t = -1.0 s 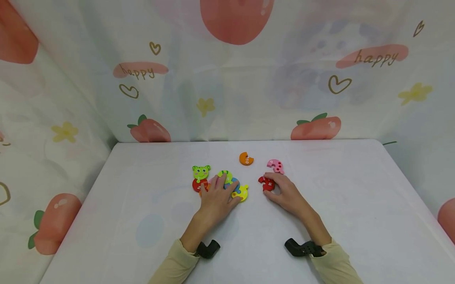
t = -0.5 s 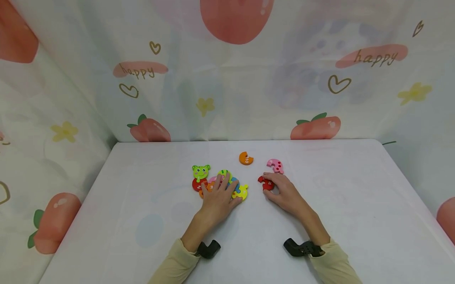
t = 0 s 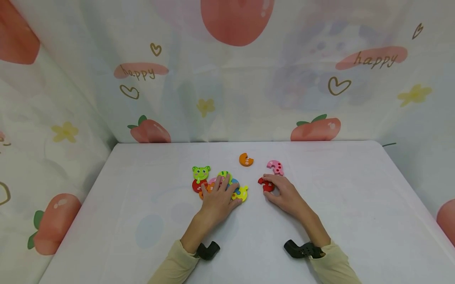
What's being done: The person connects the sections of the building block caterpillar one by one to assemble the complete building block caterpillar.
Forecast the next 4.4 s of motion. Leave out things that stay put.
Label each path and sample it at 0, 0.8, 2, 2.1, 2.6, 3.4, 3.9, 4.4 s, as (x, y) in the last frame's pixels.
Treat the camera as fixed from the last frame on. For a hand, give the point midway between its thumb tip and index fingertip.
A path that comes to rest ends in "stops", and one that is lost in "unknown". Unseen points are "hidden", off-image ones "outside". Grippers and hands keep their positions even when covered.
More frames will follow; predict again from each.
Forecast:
red caterpillar block: (267, 185) (267, 183) (250, 188) stops
right hand: (271, 185) (272, 184) (256, 190) (256, 190) (257, 190) (262, 184) (265, 182) (267, 180)

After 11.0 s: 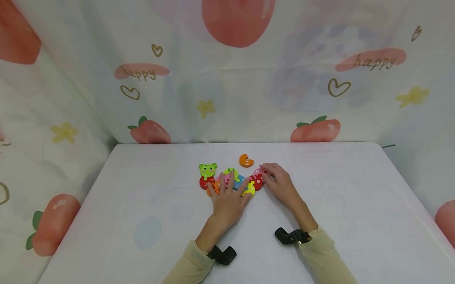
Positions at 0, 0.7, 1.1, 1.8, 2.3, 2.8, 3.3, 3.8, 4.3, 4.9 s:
orange caterpillar tail block: (246, 161) (245, 159) (261, 156) (281, 168) (273, 181) stops
right hand: (267, 170) (250, 159) (265, 158) (284, 167) (276, 178) stops

